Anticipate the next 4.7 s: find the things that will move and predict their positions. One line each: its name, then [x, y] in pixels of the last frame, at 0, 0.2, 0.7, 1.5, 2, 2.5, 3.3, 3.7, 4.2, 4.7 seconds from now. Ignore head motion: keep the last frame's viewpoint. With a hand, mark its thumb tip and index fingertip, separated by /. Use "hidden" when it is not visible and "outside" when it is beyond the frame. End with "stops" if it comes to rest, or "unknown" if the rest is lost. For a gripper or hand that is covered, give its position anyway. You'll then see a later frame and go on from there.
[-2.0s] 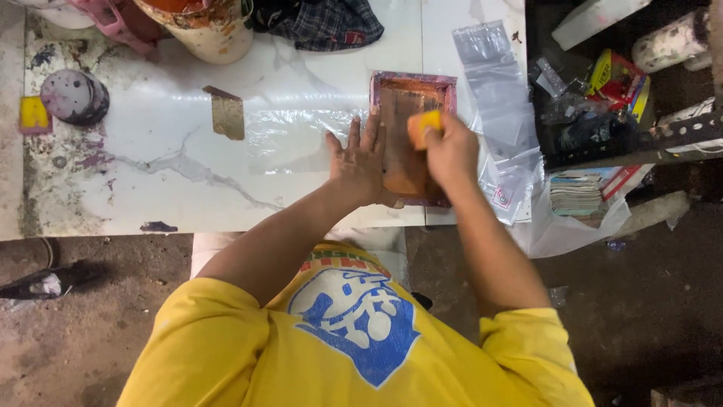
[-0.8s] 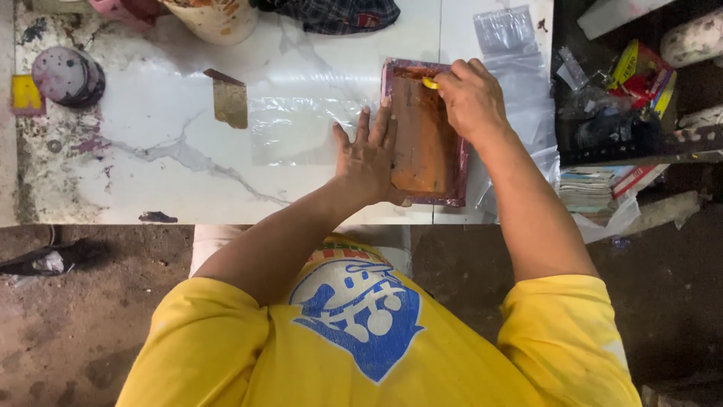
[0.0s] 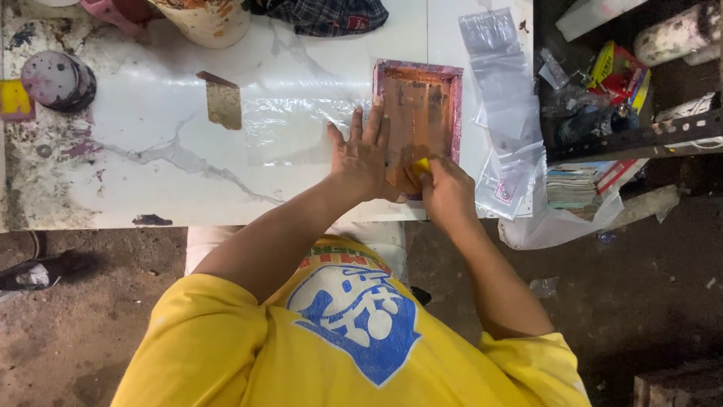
small yellow squeegee: [421, 166] [427, 133] [408, 78] [437, 123] [431, 85] [421, 74] [392, 163] [411, 181] [425, 93] [429, 80]
right hand: [421, 173]/[426, 165] [426, 140]/[431, 134] [419, 83]/[416, 84] [438, 124]/[442, 117] [432, 91]/[440, 84] [426, 79]/[432, 76] [399, 163]/[403, 165] [416, 181]/[419, 184] [426, 99]/[433, 97] [436, 85]/[442, 85]

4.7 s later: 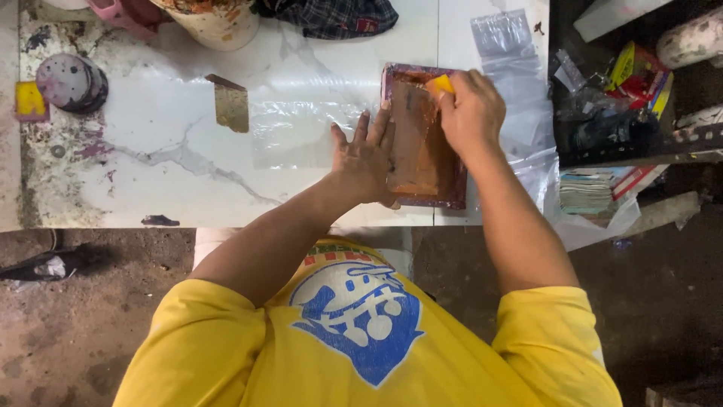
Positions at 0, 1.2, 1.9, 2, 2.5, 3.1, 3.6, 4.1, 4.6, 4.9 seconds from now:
small yellow squeegee: [439, 86] [430, 135] [436, 90] [432, 92] [426, 106] [425, 158] [435, 98] [418, 84] [411, 188] [412, 190]
right hand: [446, 91]/[452, 91] [425, 142]/[431, 138] [441, 96]/[449, 96] [433, 101]/[441, 98] [435, 110]/[438, 116] [422, 163]/[424, 159] [440, 104]/[445, 101] [429, 83]/[421, 80] [425, 190]/[427, 194] [419, 193]/[427, 194]

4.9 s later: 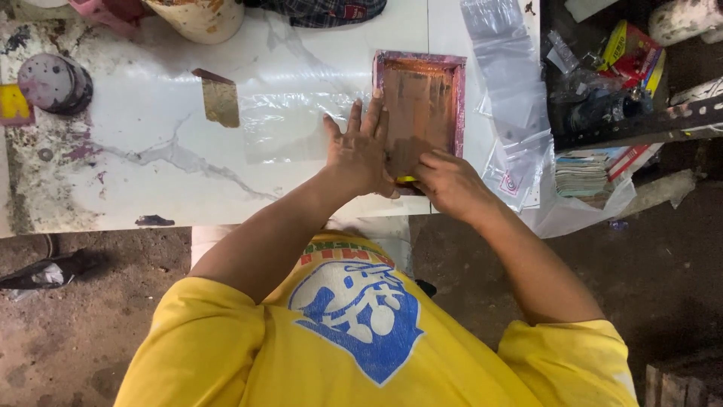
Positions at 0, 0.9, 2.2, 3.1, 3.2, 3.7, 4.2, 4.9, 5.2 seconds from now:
small yellow squeegee: [407, 179] [426, 86] [413, 170] [424, 82] [426, 77] [427, 70] [412, 101] [404, 183] [420, 164]
right hand: [414, 181]/[422, 182] [427, 95]/[433, 88] [418, 179]/[425, 179] [426, 88]/[434, 87] [430, 82]/[437, 82] [442, 77]/[434, 71] [420, 102]/[417, 99] [415, 176]/[419, 182] [432, 158]/[434, 162]

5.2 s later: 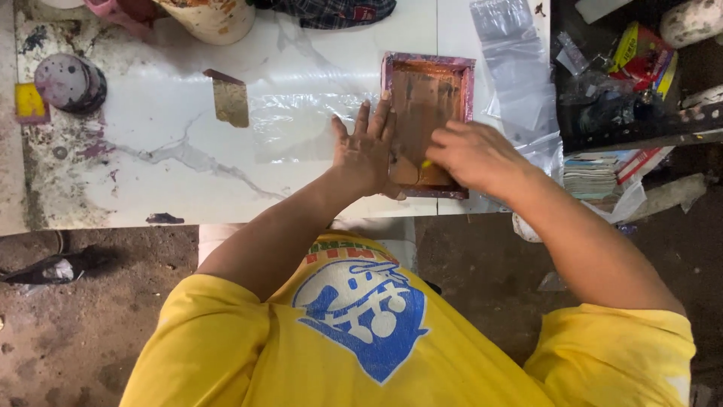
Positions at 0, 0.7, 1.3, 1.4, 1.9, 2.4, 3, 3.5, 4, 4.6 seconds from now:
small yellow squeegee: [427, 164] [441, 88] [424, 102] [424, 136] [422, 185] [421, 188] [422, 191] [422, 194] [426, 189] [426, 189]
left hand: [406, 196]/[391, 117] [405, 197]/[391, 115] [404, 199]/[393, 110] [405, 194]/[392, 113] [402, 196]/[393, 114] [393, 192]/[388, 114] [300, 185]/[262, 128] [301, 184]/[264, 131] [294, 179]/[261, 131] [283, 174]/[257, 128]
right hand: [439, 159]/[441, 163] [439, 97]/[447, 95] [432, 107]/[428, 100] [432, 137]/[433, 143] [430, 191]/[436, 193] [430, 197]/[423, 188] [441, 209]/[432, 191] [423, 217]/[437, 203] [466, 179]/[480, 173] [460, 176]/[468, 172]

